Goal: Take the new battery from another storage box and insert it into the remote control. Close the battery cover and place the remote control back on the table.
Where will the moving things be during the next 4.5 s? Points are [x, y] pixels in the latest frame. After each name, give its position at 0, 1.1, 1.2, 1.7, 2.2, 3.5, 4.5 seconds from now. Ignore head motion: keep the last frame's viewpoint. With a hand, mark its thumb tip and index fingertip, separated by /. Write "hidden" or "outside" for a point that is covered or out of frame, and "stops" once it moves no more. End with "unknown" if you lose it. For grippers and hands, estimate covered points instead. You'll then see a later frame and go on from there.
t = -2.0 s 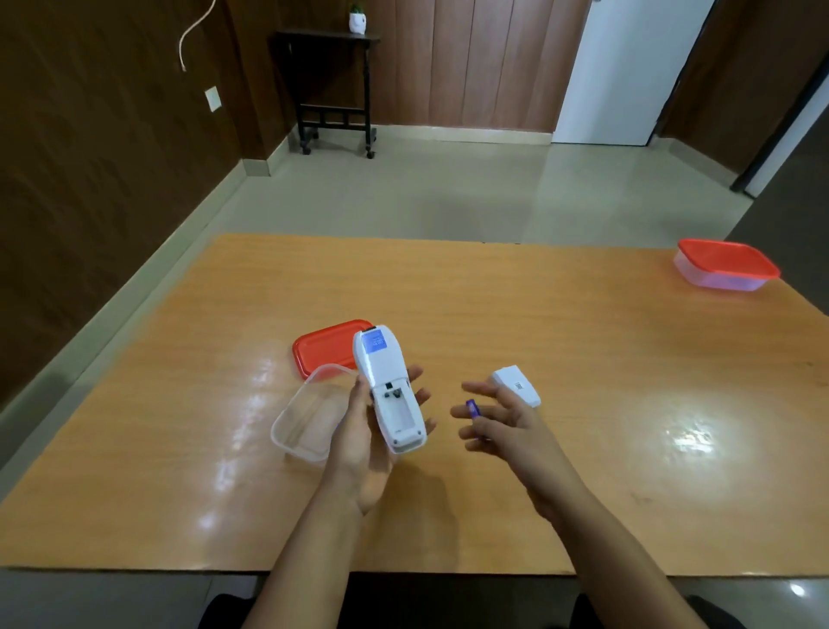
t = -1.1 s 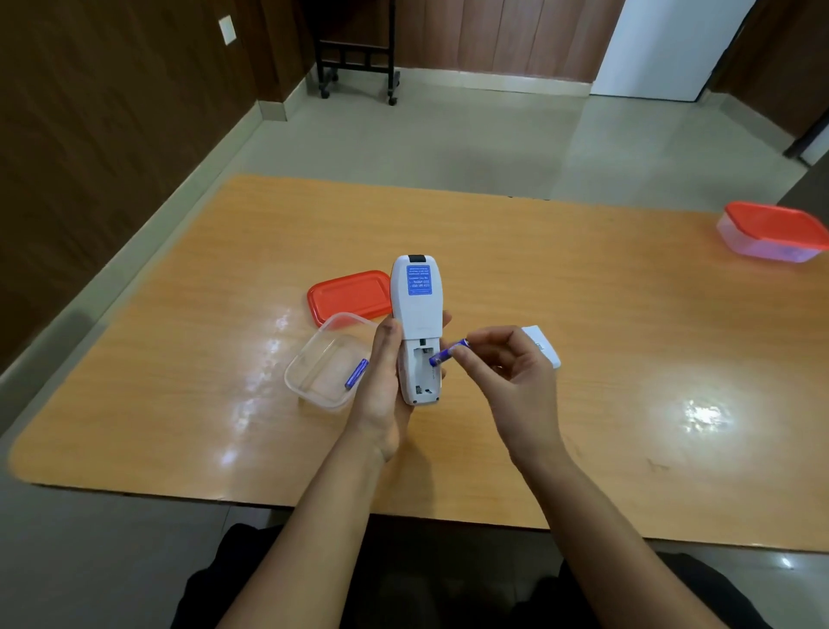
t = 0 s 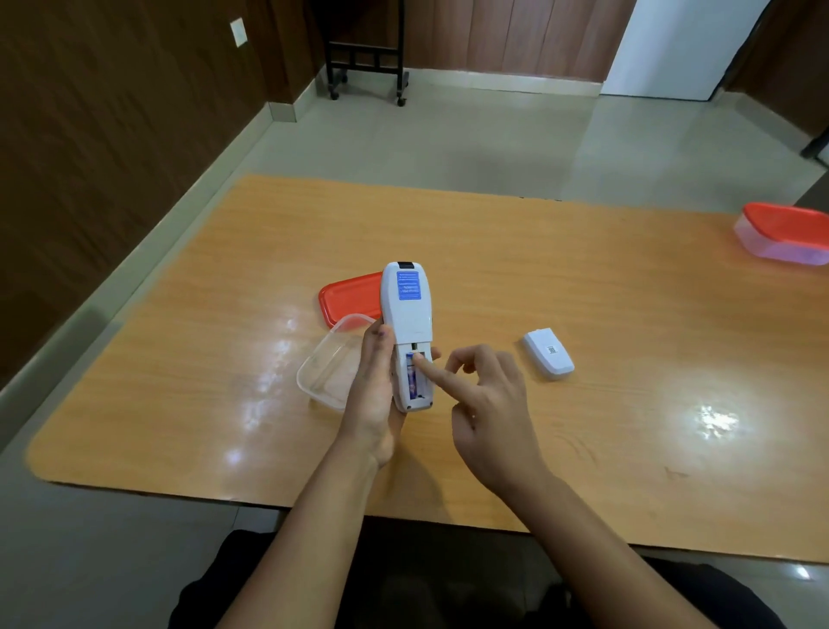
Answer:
white remote control: [409, 335] [322, 316] [344, 317] [393, 322] [415, 336] [426, 342] [414, 342]
blue battery: [412, 376] [333, 353] [350, 357] [393, 366] [423, 370] [430, 375] [434, 372]
blue battery: [380, 368] [428, 350] [451, 369] [476, 358] [447, 363] stops
white battery cover: [549, 353] [549, 353] [549, 353] [549, 353] [549, 353] [549, 353] [470, 365]
left hand: [385, 323]/[410, 312] [303, 307]/[324, 297] [325, 307]/[349, 300] [372, 315]/[395, 302] [396, 327]/[418, 319] [413, 343]/[428, 322] [413, 345]/[423, 322]
right hand: [472, 396]/[423, 345] [422, 380]/[421, 343] [439, 390]/[442, 353] [466, 375]/[464, 350] [447, 372]/[443, 356] [440, 381]/[446, 373] [463, 388]/[469, 352]

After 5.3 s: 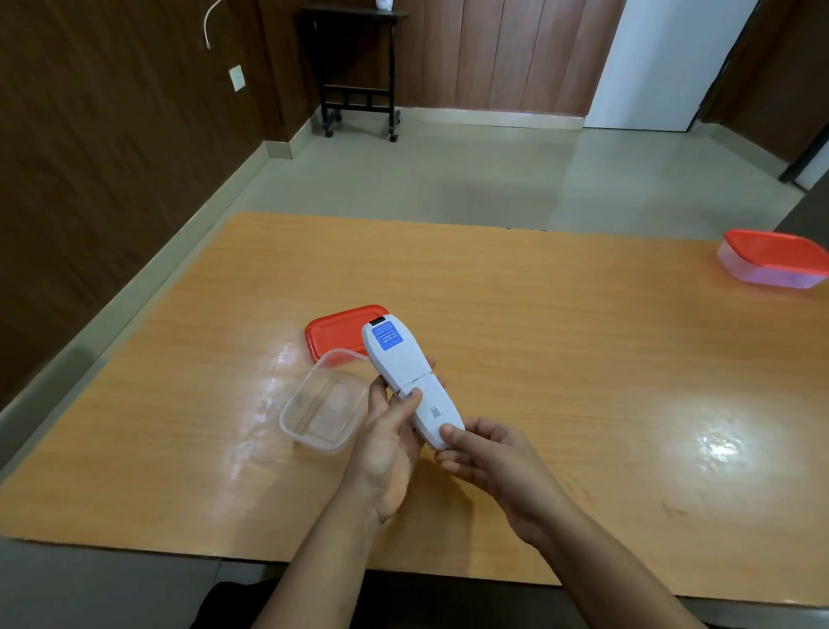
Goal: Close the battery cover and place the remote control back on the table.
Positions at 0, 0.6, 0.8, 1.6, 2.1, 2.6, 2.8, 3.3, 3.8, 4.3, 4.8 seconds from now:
white remote control: [412, 379] [414, 379] [417, 379] [440, 395] [449, 402] [456, 405] stops
clear plastic box: [326, 399] [326, 399] [326, 399] [326, 399] [326, 399] [300, 406] [296, 406] [306, 412] [342, 444] [337, 463] [339, 463]
red plastic lid: [342, 332] [342, 332] [342, 332] [342, 332] [342, 332] [326, 336] [334, 333] [356, 319] [347, 403] [334, 425] [336, 428]
left hand: [421, 390]/[415, 357] [422, 387]/[416, 370] [428, 393]/[419, 375] [432, 387]/[410, 380] [320, 368]/[315, 351] [300, 391]/[280, 372] [294, 401]/[274, 383] [291, 416]/[292, 395] [291, 390]/[305, 386] [287, 390]/[297, 399] [295, 390]/[296, 412]
right hand: [438, 430]/[435, 428] [434, 426]/[441, 430] [439, 426]/[455, 414] [434, 437]/[448, 403] [436, 428]/[477, 383] [359, 364]/[351, 309] [368, 361]/[365, 315] [426, 319]/[420, 301] [405, 364]/[393, 358] [388, 396]/[370, 379] [387, 382]/[382, 375]

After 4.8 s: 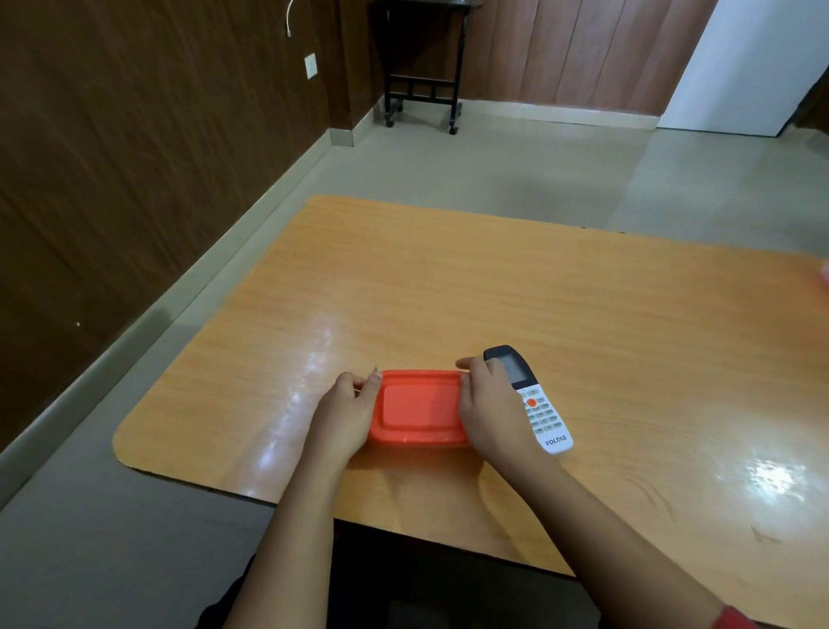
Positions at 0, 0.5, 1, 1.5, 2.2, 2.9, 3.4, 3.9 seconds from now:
white remote control: [530, 399] [530, 399] [530, 399] [530, 399] [530, 399] [530, 399] [562, 376] [587, 334]
clear plastic box: [420, 441] [423, 446] [422, 448] [415, 435] [216, 399] [209, 399] stops
red plastic lid: [420, 407] [423, 412] [422, 415] [411, 412] [206, 378] stops
left hand: [377, 366]/[374, 388] [373, 364]/[361, 396] [374, 365]/[362, 398] [405, 465]/[381, 371] [242, 402]/[157, 385] [405, 398]/[393, 366] [483, 396]/[471, 362] [485, 394]/[473, 361]
right hand: [465, 369]/[457, 362] [472, 363]/[467, 391] [469, 362]/[469, 376] [481, 439]/[473, 419] [455, 459]/[448, 422] [493, 463]/[479, 445] [555, 404]/[582, 391] [569, 355]/[596, 354]

